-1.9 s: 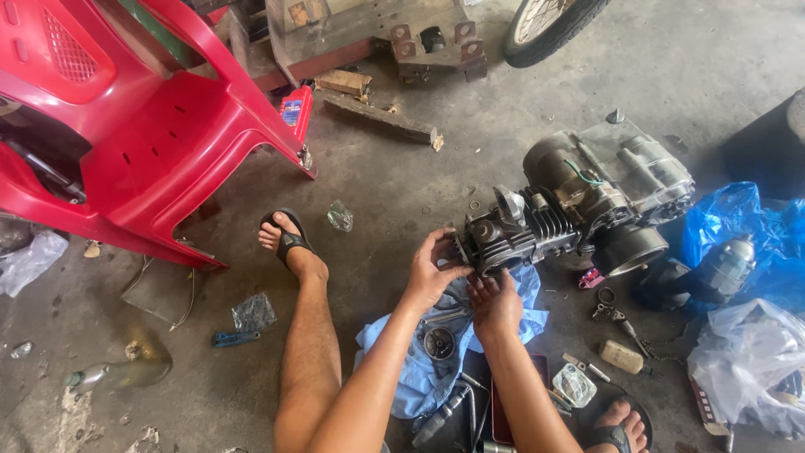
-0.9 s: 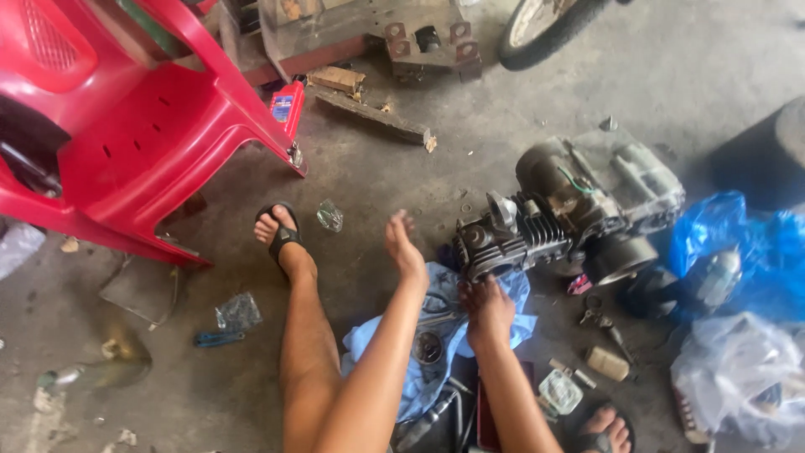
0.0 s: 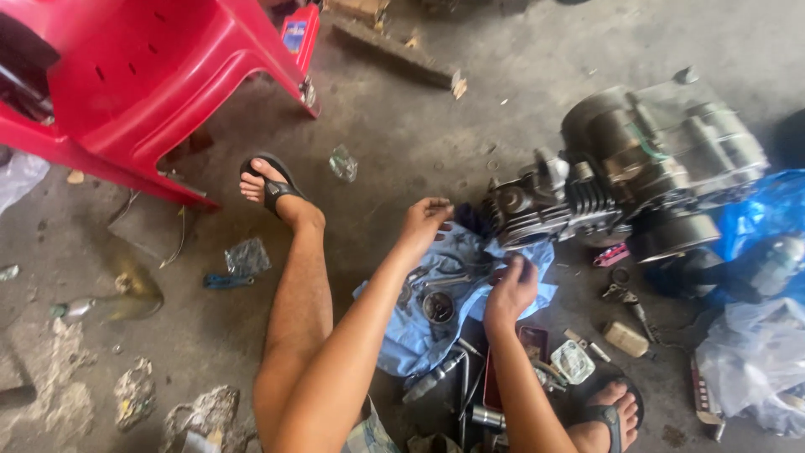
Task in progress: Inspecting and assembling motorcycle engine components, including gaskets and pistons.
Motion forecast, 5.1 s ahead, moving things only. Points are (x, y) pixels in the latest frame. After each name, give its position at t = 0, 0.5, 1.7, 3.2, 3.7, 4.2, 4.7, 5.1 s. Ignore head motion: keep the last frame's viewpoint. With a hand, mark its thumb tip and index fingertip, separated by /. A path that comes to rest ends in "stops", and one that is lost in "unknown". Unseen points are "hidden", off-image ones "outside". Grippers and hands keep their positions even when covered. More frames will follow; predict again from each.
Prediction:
round metal cam cover: (438, 307) (435, 307) (481, 290) (481, 290) (481, 290) (481, 290) hidden hidden
handful of small nuts and washers: hidden hidden hidden (454, 296) (445, 299) (453, 296) (463, 291) (469, 287)
left hand: (449, 209)/(449, 204) (409, 305)/(408, 295) (406, 306)/(399, 301) (394, 290)/(397, 292) (413, 309)/(409, 303) (435, 272)/(440, 273) (445, 268)/(449, 258) (455, 271)/(456, 265)
right hand: (519, 260)/(513, 258) (433, 303)/(444, 284) (429, 313)/(429, 309) (458, 283)/(452, 283) (487, 277)/(438, 275) (484, 261)/(431, 253) (501, 254)/(439, 243) (503, 249)/(446, 236)

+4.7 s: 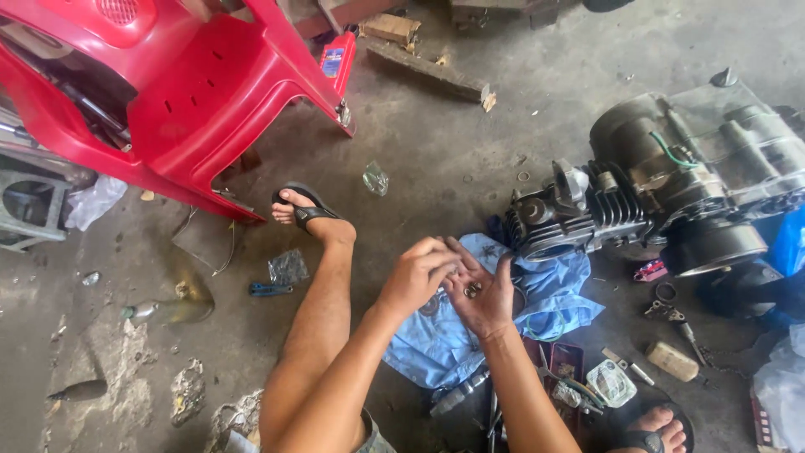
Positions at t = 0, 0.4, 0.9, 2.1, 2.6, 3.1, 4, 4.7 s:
handful of small nuts and washers: (473, 289) (478, 285) (490, 292) (485, 291) (489, 286) stops
left hand: (452, 265)/(456, 255) (462, 268)/(462, 262) (487, 223)/(478, 208) (477, 275)/(478, 270) (479, 235)/(478, 226) (490, 210)/(483, 196) (486, 285)/(482, 284) (499, 236)/(494, 231)
right hand: (513, 252)/(450, 241) (514, 247)/(455, 234) (507, 255)/(473, 247) (524, 259)/(469, 256) (527, 253)/(476, 240) (520, 251)/(468, 239) (532, 254)/(469, 238) (523, 253)/(482, 250)

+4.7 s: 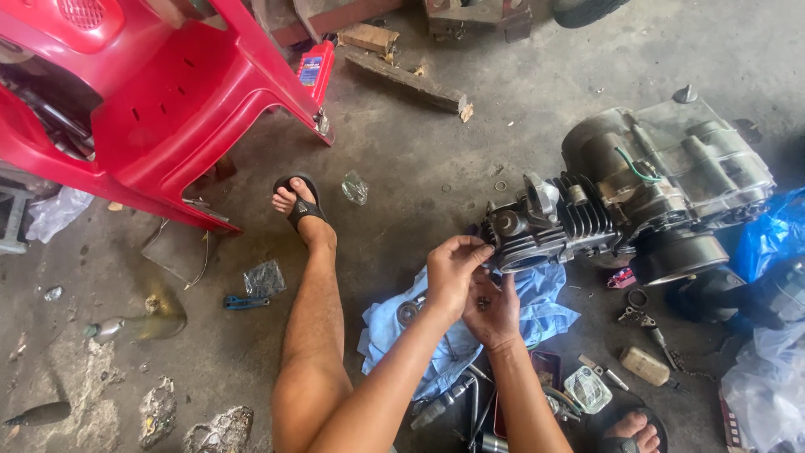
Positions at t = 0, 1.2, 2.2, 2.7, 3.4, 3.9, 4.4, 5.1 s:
left hand: (488, 250)/(484, 246) (477, 267)/(475, 256) (487, 260)/(487, 256) (486, 261)/(484, 258) (484, 304)/(489, 296) (489, 251)/(487, 246) (490, 254)/(486, 246) (495, 257)/(490, 252)
right hand: (512, 265)/(472, 264) (515, 267)/(469, 258) (522, 266)/(479, 254) (516, 267)/(478, 263) (511, 266)/(463, 251) (502, 270)/(490, 265) stops

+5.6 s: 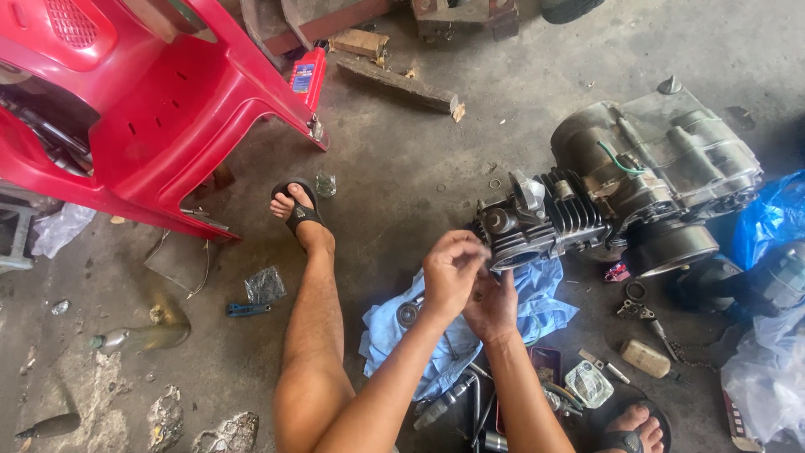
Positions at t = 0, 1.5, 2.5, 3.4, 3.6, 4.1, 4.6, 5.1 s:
left hand: (484, 255)/(484, 252) (468, 220)/(467, 217) (465, 222)/(466, 216) (476, 276)/(475, 266) (468, 238)/(469, 234) (469, 228)/(472, 225) (475, 234)/(468, 212) (476, 231)/(480, 224)
right hand: (508, 262)/(473, 254) (490, 265)/(467, 265) (490, 265)/(463, 264) (511, 254)/(466, 241) (509, 257)/(472, 248) (520, 263)/(488, 258) (465, 305)/(463, 307) (428, 347)/(430, 345)

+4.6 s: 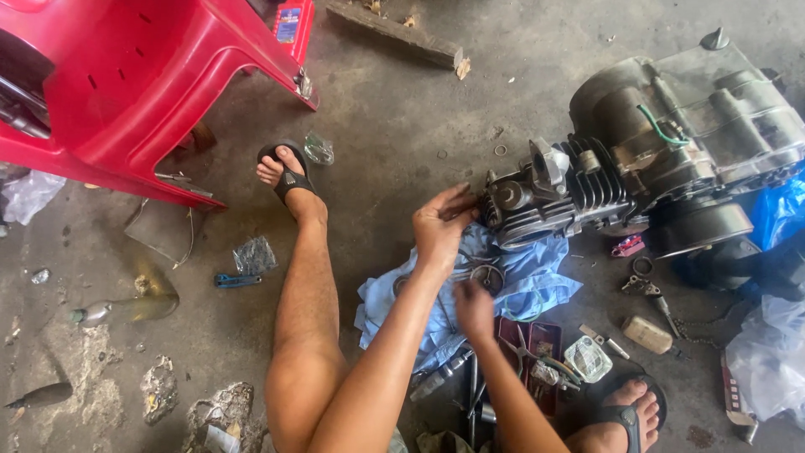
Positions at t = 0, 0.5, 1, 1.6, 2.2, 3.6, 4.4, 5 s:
round metal cam cover: (485, 279) (485, 279) (484, 274) (479, 279) (476, 276) (482, 277) (485, 278) (506, 270)
small round metal sprocket: (402, 287) (402, 287) (402, 287) (402, 287) hidden hidden (413, 278) (387, 262)
left hand: (475, 211)/(468, 186) (476, 207)/(480, 199) (473, 204)/(476, 194) (412, 258)/(404, 252) (384, 282)/(389, 278) (393, 287)/(394, 292) (414, 269)/(421, 266) (386, 258)/(378, 247)
right hand: (460, 281)/(458, 283) (421, 325)/(423, 322) (481, 288)/(498, 267) (474, 277)/(485, 266) (473, 291)/(486, 280) (439, 313)/(449, 308) (472, 285)/(489, 280) (499, 272)/(506, 264)

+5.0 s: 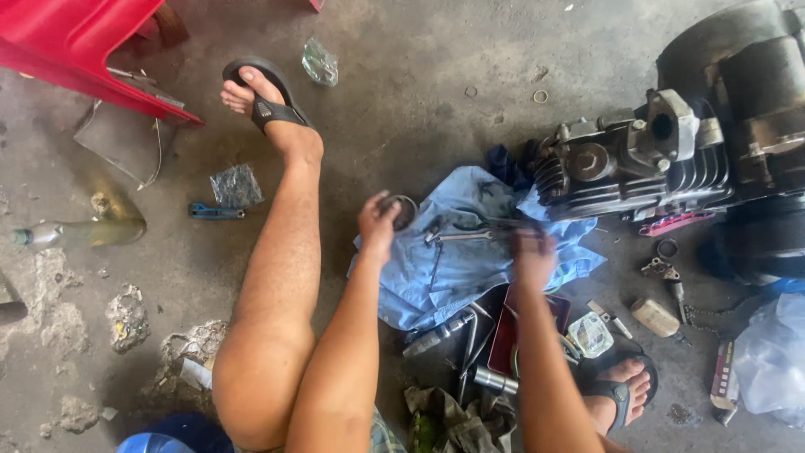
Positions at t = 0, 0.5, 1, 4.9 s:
light blue cloth: (468, 249) (482, 252) (482, 251) (309, 387)
left hand: (398, 207)/(390, 194) (391, 205)/(379, 197) (385, 206)/(373, 199) (314, 401)/(312, 388)
right hand: (521, 237)/(528, 229) (540, 233)/(528, 231) (579, 240)/(559, 236) (306, 320)/(299, 317)

